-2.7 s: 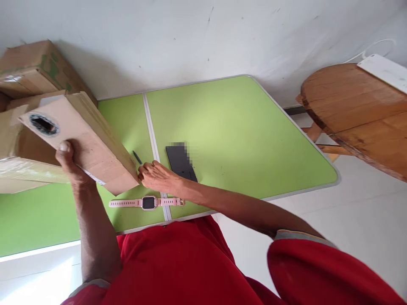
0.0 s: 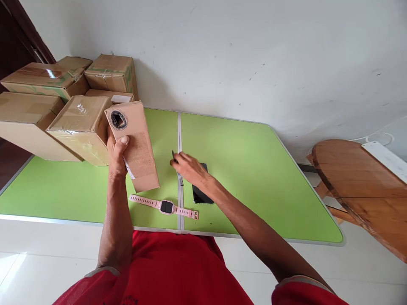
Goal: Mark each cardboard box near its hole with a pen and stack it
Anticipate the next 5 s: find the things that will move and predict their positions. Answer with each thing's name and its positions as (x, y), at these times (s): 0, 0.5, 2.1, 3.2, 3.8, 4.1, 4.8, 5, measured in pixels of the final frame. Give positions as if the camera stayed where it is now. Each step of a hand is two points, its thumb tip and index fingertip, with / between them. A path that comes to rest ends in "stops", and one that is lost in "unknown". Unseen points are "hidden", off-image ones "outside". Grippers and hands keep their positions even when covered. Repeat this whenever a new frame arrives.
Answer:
long narrow cardboard box: (135, 146) (136, 146) hidden (150, 148) (150, 144) (148, 146) (258, 112) (272, 125)
gray and black pen: (177, 167) (175, 175) hidden (177, 175) (177, 175) (177, 175) hidden hidden
smartphone in a clear case: (202, 185) (202, 185) (189, 145) (212, 158) (197, 174) (192, 179) (196, 178) (196, 178)
right hand: (181, 161)/(173, 164) (181, 173)/(171, 174) (222, 131)/(167, 146) (226, 149)/(198, 155) unknown

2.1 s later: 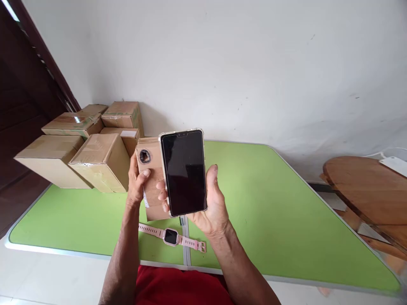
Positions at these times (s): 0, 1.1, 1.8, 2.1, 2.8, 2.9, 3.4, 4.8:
long narrow cardboard box: hidden (153, 175) (152, 171) (151, 173) (247, 140) (265, 150) (277, 147) (288, 123)
smartphone in a clear case: (184, 173) (210, 183) (199, 199) (196, 205) (200, 204) stops
right hand: (210, 160)/(165, 174) (221, 175)/(197, 181) unknown

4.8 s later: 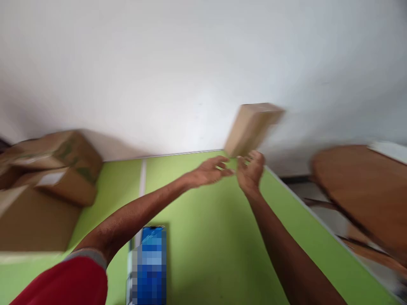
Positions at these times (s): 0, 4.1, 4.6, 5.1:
wide taped cardboard box: (33, 222) (66, 212) (45, 214) (51, 235)
right hand: (239, 156)/(246, 149) (109, 200)/(94, 216) (50, 251)/(98, 192) (55, 276)/(98, 203)

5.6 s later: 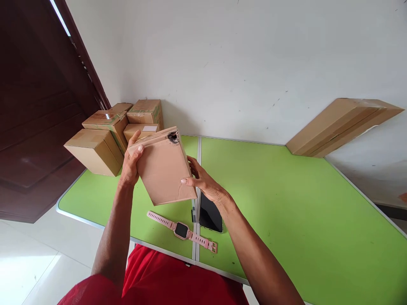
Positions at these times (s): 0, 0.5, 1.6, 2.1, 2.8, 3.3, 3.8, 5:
wide taped cardboard box: (165, 167) (159, 174) (153, 178) (160, 175) (160, 176) (151, 174) (180, 171) (185, 173)
gray and black pen: (193, 208) (193, 208) (193, 208) (193, 208) (192, 199) (188, 192) (276, 164) (230, 173)
left hand: (143, 147)/(141, 133) (142, 160)/(139, 149) (156, 163)/(142, 158) (160, 175)/(149, 152) (159, 175)/(153, 148) (147, 167)/(145, 146) (182, 166)/(181, 144) (190, 165)/(189, 144)
right hand: (182, 181)/(179, 158) (166, 150)/(165, 149) (156, 162)/(159, 148) (171, 157)/(165, 160) (197, 198)/(193, 206) (195, 186)/(190, 193) (269, 158)/(256, 159) (217, 171)/(213, 170)

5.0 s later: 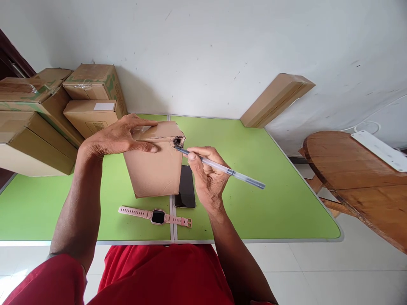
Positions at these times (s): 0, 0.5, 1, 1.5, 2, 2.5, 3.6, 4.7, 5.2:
wide taped cardboard box: (155, 159) (154, 159) (153, 159) (151, 156) (142, 157) (142, 159) (155, 155) (163, 154) (166, 152)
gray and black pen: (219, 167) (237, 164) (212, 186) (209, 182) stops
smartphone in a clear case: (185, 186) (185, 186) (185, 186) (185, 186) (184, 183) (187, 189) (200, 178) (206, 170) (218, 194)
left hand: (159, 150)/(156, 125) (158, 150)/(155, 126) (158, 149)/(154, 124) (155, 149)/(151, 122) (141, 151)/(142, 122) (141, 148)/(139, 122) (160, 150)/(157, 124) (181, 148)/(176, 123) (171, 145)/(166, 119)
right hand: (189, 153)/(185, 152) (204, 148)/(200, 150) (214, 177)/(201, 175) (186, 192)/(192, 178) (173, 197)/(190, 182) (179, 197)/(190, 191) (213, 173)/(190, 178) (229, 166)/(187, 179) (229, 191)/(204, 191)

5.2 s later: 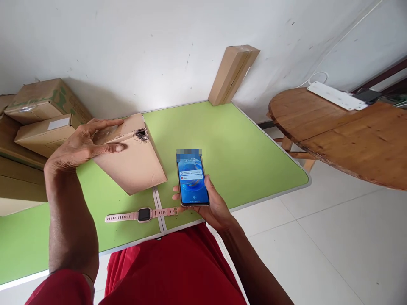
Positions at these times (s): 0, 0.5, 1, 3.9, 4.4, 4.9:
wide taped cardboard box: (130, 154) (134, 153) (133, 154) (255, 90) (252, 85) (222, 96)
smartphone in a clear case: (192, 178) (180, 185) (179, 184) (181, 178) stops
left hand: (128, 147)/(123, 122) (134, 147)/(129, 123) (133, 147)/(130, 124) (248, 108)/(231, 99) (250, 103)/(231, 96) (151, 142)/(148, 136)
right hand: (201, 173)/(179, 179) (182, 179)/(173, 187) (179, 185)/(185, 189) (255, 97)/(261, 94) unknown

